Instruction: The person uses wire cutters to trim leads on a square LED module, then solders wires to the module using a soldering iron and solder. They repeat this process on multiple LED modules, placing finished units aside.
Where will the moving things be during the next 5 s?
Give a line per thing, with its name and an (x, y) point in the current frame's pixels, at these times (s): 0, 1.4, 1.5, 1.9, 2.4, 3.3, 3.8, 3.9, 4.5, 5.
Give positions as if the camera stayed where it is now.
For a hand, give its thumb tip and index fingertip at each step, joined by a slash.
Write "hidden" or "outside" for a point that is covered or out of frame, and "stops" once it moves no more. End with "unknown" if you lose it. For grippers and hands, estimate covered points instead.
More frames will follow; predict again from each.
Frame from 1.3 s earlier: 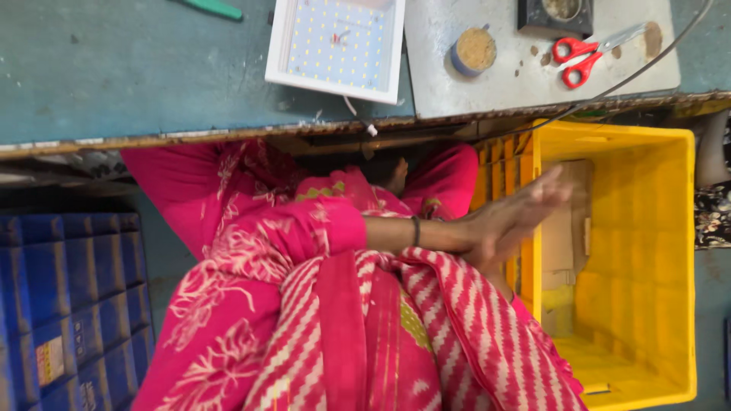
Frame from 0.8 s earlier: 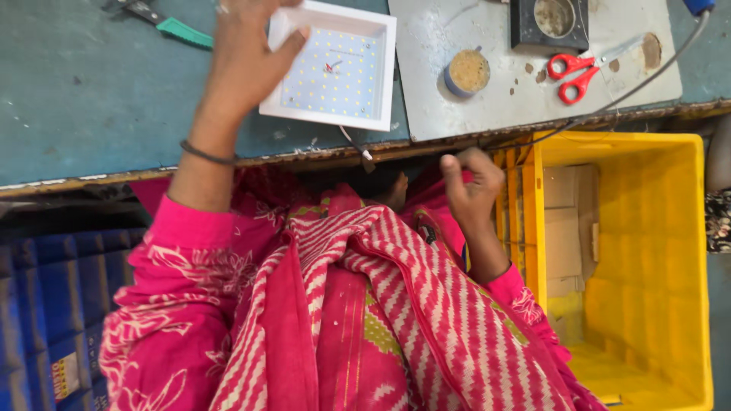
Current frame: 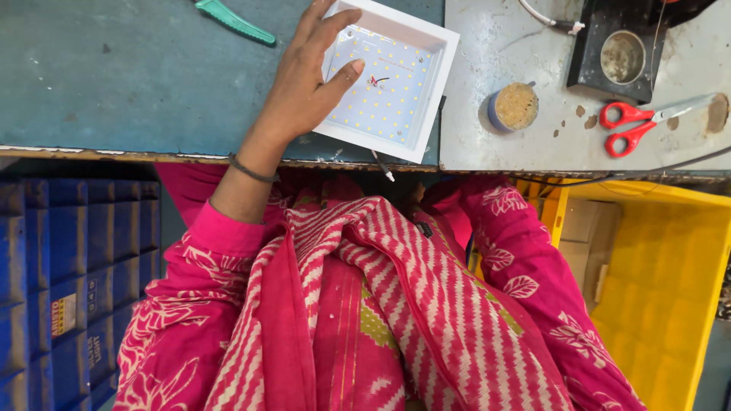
square white LED module: (379, 80) (381, 109) (379, 112) (383, 108) (359, 123) (357, 125) (371, 122) (381, 123) (422, 121) (421, 121)
small blue flux tin: (513, 107) (513, 107) (513, 107) (513, 107) (513, 107) (532, 113) (464, 121) (463, 124) (443, 122) (443, 125)
left hand: (358, 64)/(351, 15) (388, 67)/(364, 71) (397, 79)/(371, 84) (394, 107)/(390, 100) (402, 119)/(395, 112) (394, 129)/(387, 120) (412, 127)/(409, 118) (412, 126)/(409, 116) (403, 125)/(398, 122) (402, 126)/(397, 123)
right hand: (452, 154)/(457, 141) (448, 218)/(449, 212) (453, 213)/(455, 208) (528, 164)/(542, 156) (509, 133)/(586, 83) (505, 140)/(609, 79) (452, 154)/(508, 71) (449, 155)/(502, 72) (437, 151)/(504, 67) (438, 154)/(503, 71)

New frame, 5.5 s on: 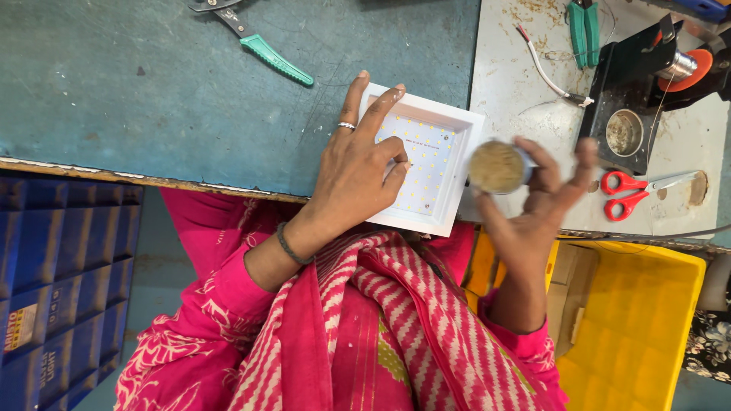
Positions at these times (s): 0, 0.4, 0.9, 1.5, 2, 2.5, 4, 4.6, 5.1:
small blue flux tin: (498, 167) (551, 169) (540, 168) stops
blue-handled soldering iron: hidden hidden hidden outside (720, 233) (623, 175) (627, 182) (589, 206) (545, 215)
right hand: (478, 192)/(583, 153) (523, 188)/(625, 168) (566, 189)/(655, 179) outside outside/(707, 245) (654, 181)/(644, 173) (665, 191)/(650, 178) (611, 207)/(601, 206) (560, 213)/(555, 216)

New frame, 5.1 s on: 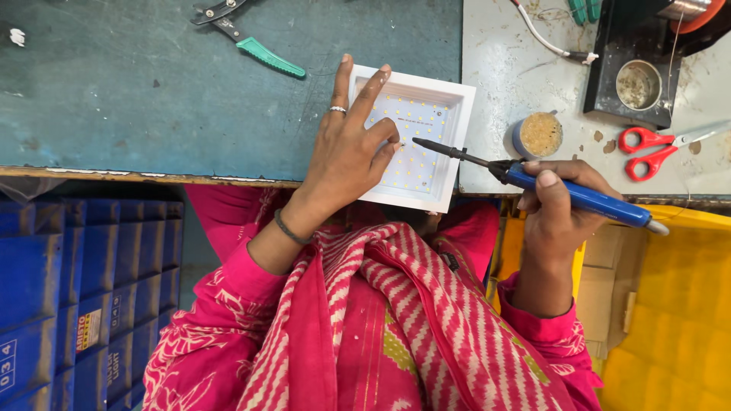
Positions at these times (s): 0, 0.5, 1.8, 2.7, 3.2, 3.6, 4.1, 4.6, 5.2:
blue-handled soldering iron: (525, 176) (507, 172) (515, 174) (515, 172) (511, 175) (504, 170) (512, 172) (500, 172) (507, 174)
right hand: (548, 175)/(544, 178) (528, 169)/(524, 172) (537, 172)/(537, 171) (538, 171)/(538, 174) (534, 174)/(535, 173) (527, 166)/(522, 167) (538, 170)/(537, 170) (521, 170)/(516, 170) (531, 172)/(526, 175)

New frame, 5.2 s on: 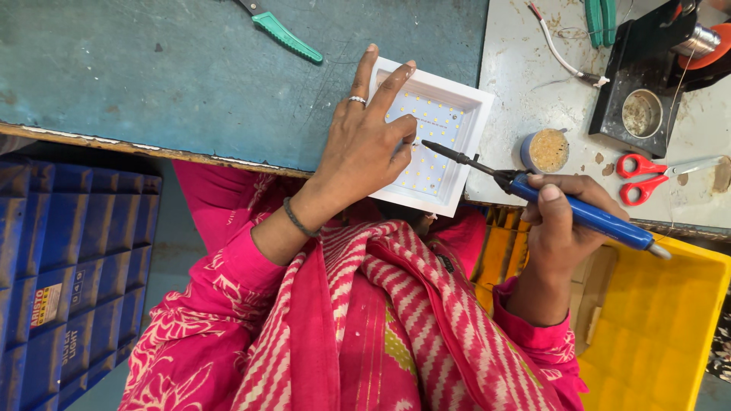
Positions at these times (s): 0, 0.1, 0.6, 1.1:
square white LED module: (418, 137) (418, 137) (420, 140) (403, 133)
blue-handled soldering iron: (527, 187) (532, 185) (616, 218) (650, 252)
left hand: (402, 143)/(400, 138) (402, 143)/(401, 137) (405, 145)/(402, 142) (405, 81)/(404, 55)
right hand: (552, 187)/(545, 190) (562, 188)/(555, 191) (658, 231)/(644, 226) (695, 273)/(687, 263)

